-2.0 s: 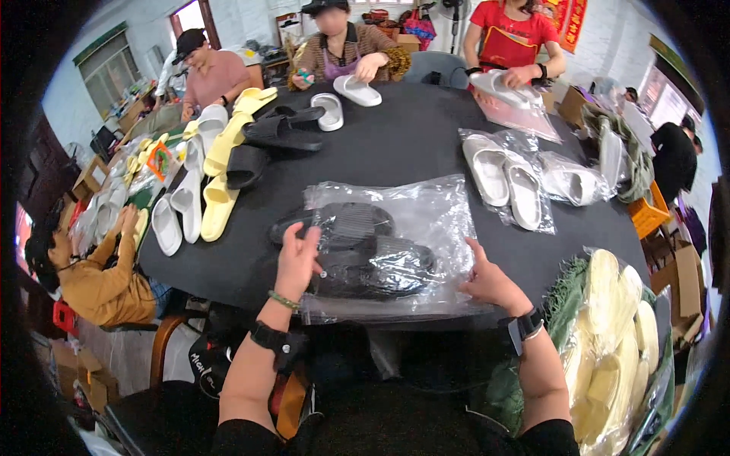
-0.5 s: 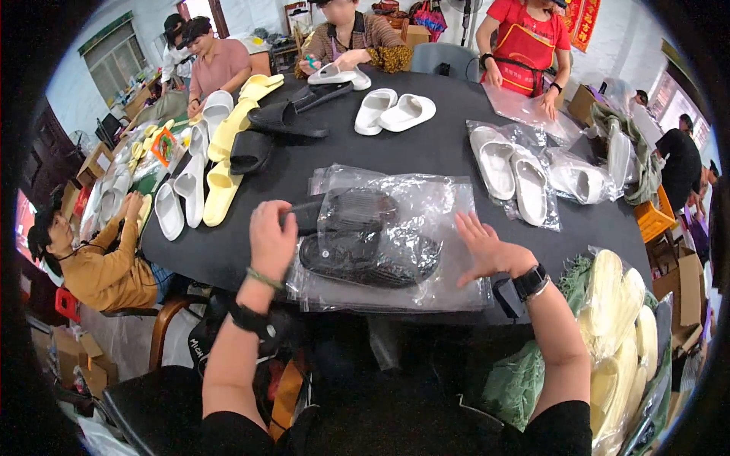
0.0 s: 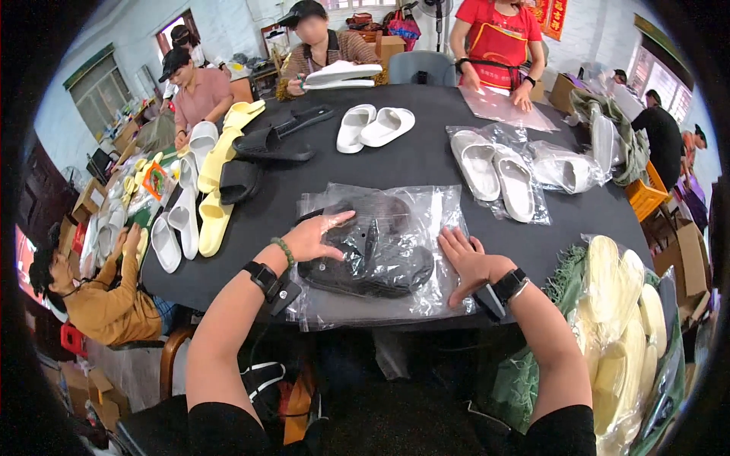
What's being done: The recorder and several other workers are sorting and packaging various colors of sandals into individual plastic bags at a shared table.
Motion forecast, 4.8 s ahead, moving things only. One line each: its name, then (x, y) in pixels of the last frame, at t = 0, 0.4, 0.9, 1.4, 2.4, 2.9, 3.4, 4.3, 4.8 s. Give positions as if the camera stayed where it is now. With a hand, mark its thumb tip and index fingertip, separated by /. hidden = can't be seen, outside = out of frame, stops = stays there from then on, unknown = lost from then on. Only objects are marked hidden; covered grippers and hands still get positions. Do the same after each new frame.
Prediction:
pair of black sandals: (365, 246) (369, 245) (362, 246) (253, 260) (383, 247) (347, 248) (350, 250) (191, 195) (186, 218)
left hand: (342, 259)/(352, 217) (348, 252)/(346, 220) (358, 253)/(341, 242) (253, 247)/(235, 251) (390, 235)/(367, 241) (343, 243)/(335, 243) (348, 238)/(334, 245) (217, 190)/(205, 188) (381, 286)/(370, 254)

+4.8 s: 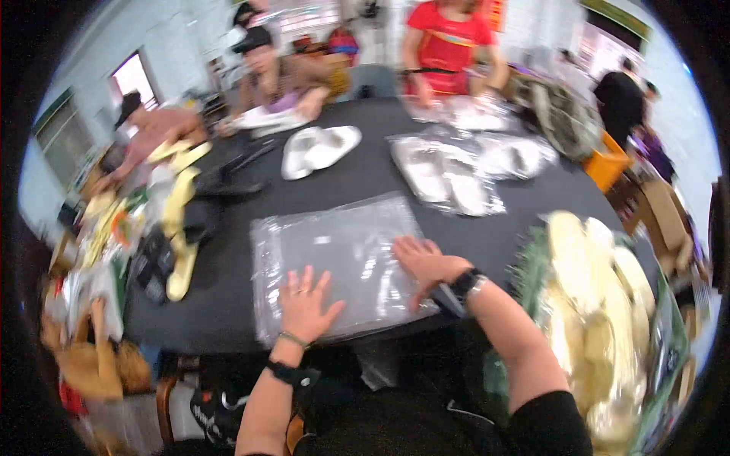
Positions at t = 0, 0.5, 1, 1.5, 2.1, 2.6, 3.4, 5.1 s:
pair of yellow sandals: (578, 256) (578, 256) (560, 246) (424, 166) (285, 282) (304, 270) (339, 260) (329, 271)
clear plastic bag: (578, 254) (578, 254) (559, 251) (429, 167) (275, 286) (299, 275) (334, 268) (327, 275)
left hand: (340, 305)/(324, 276) (321, 307)/(309, 277) (326, 309)/(310, 278) (335, 308)/(316, 278) (340, 307)/(325, 279) (344, 309)/(331, 286) (248, 281)/(248, 282) (241, 238)/(258, 241)
right hand: (417, 311)/(394, 247) (513, 240)/(535, 192) (583, 240)/(592, 247) (478, 169)/(467, 127) (384, 230)/(390, 243) (377, 251)/(376, 256) (408, 242)/(412, 240) (410, 280)/(385, 215)

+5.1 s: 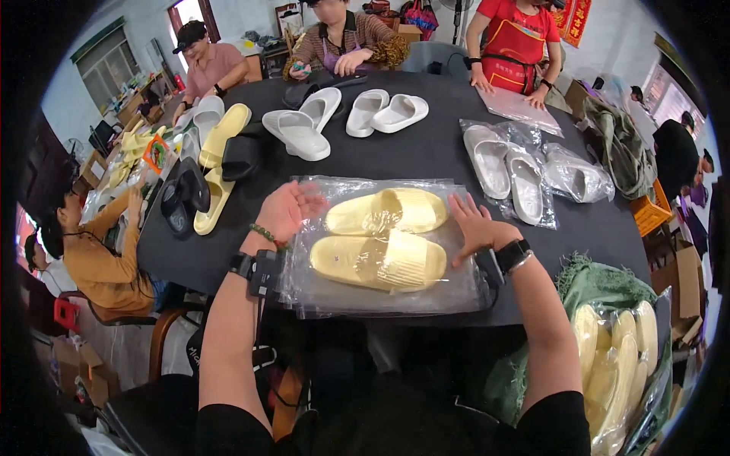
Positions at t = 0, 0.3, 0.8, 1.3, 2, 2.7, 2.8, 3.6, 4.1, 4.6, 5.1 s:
pair of yellow sandals: (380, 239) (380, 239) (390, 238) (308, 230) (218, 194) (388, 244) (378, 247) (320, 239) (300, 228) (172, 173) (183, 181)
left hand: (298, 181)/(314, 189) (341, 244)/(354, 203) (379, 251)/(401, 218) (299, 230)/(302, 222) (214, 210)/(218, 190) (394, 233)/(398, 223) (379, 238)/(382, 229) (303, 233)/(293, 215) (301, 212)/(299, 201) (226, 158)/(213, 147) (372, 287)/(366, 253)
right hand: (459, 271)/(452, 198) (459, 286)/(450, 211) unknown

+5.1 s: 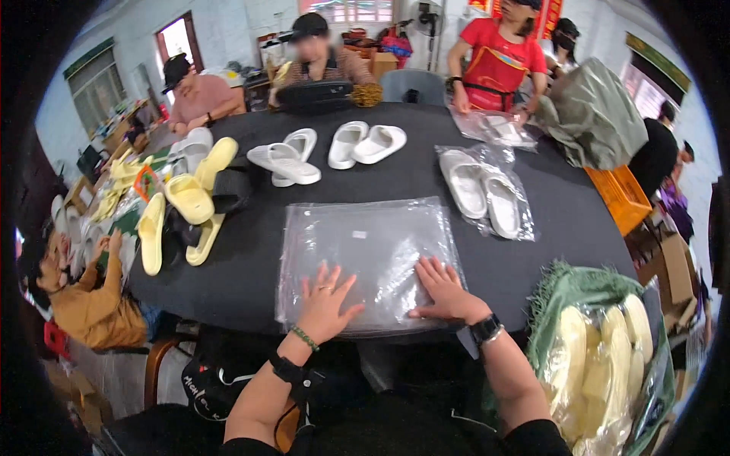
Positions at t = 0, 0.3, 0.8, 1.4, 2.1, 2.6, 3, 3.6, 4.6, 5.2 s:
pair of yellow sandals: (614, 359) (614, 359) (614, 359) (615, 381) (575, 209) (379, 244) (369, 259) (371, 260) (376, 253) (376, 253)
clear plastic bag: (614, 359) (614, 359) (614, 359) (616, 385) (578, 229) (384, 250) (370, 265) stops
left hand: (362, 311)/(354, 280) (364, 316)/(354, 285) (353, 311)/(348, 281) (354, 308)/(346, 277) (357, 290)/(365, 270) (322, 264)/(336, 253) (274, 240)/(275, 244) (271, 233)/(282, 250) (272, 241)/(295, 248) (273, 264)/(287, 264)
right hand: (412, 316)/(422, 265) (417, 323)/(428, 271) (489, 285)/(506, 242) (596, 383)/(619, 356) (615, 236)/(604, 197) (482, 218)/(461, 215) (447, 276)/(451, 272) (457, 294)/(463, 299) (446, 293)/(444, 221) (453, 295)/(446, 232)

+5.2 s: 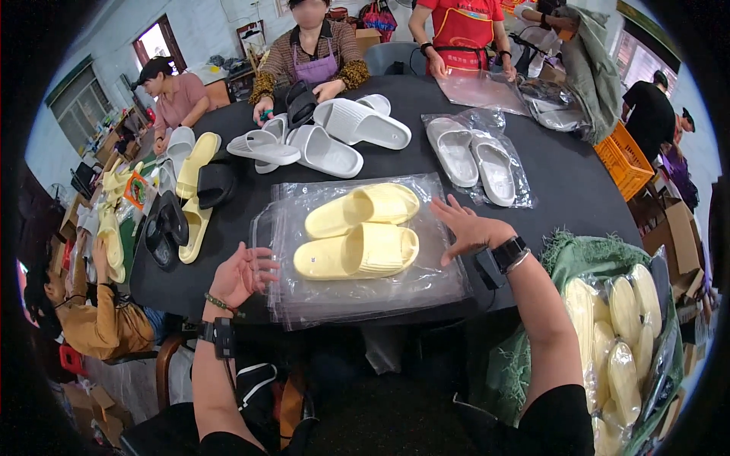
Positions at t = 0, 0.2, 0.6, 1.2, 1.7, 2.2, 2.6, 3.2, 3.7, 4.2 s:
pair of yellow sandals: (358, 231) (358, 231) (362, 234) (309, 238) (195, 200) (355, 272) (241, 270) (324, 259) (326, 255) (262, 110)
left hand: (254, 254)/(269, 252) (274, 245)/(278, 234) (336, 259)/(357, 215) (301, 240)/(307, 232) (179, 214)/(177, 205) (349, 270)/(348, 266) (232, 271)/(231, 267) (318, 260)/(318, 256) (318, 257)/(318, 252) (259, 103)/(261, 95)

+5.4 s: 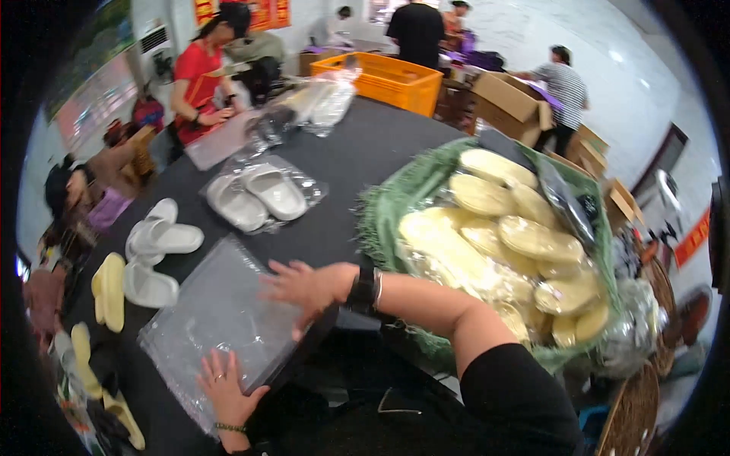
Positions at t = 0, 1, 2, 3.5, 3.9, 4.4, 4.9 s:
pair of black sandals: (565, 199) (565, 199) (408, 118) (188, 354) (191, 358) stops
clear plastic bag: (565, 197) (565, 197) (420, 90) (203, 336) (210, 347) (218, 344) (207, 350)
left hand: (268, 393)/(229, 356) (261, 388)/(223, 351) (266, 393)/(227, 355) (197, 391)/(169, 387) (189, 395)/(172, 389) (168, 408)/(157, 399) (178, 416)/(192, 419)
right hand: (302, 337)/(262, 293) (548, 231)/(573, 188) (465, 97)/(462, 86) (278, 306)/(264, 276) (287, 293)/(267, 249) (305, 322)/(248, 275) unknown

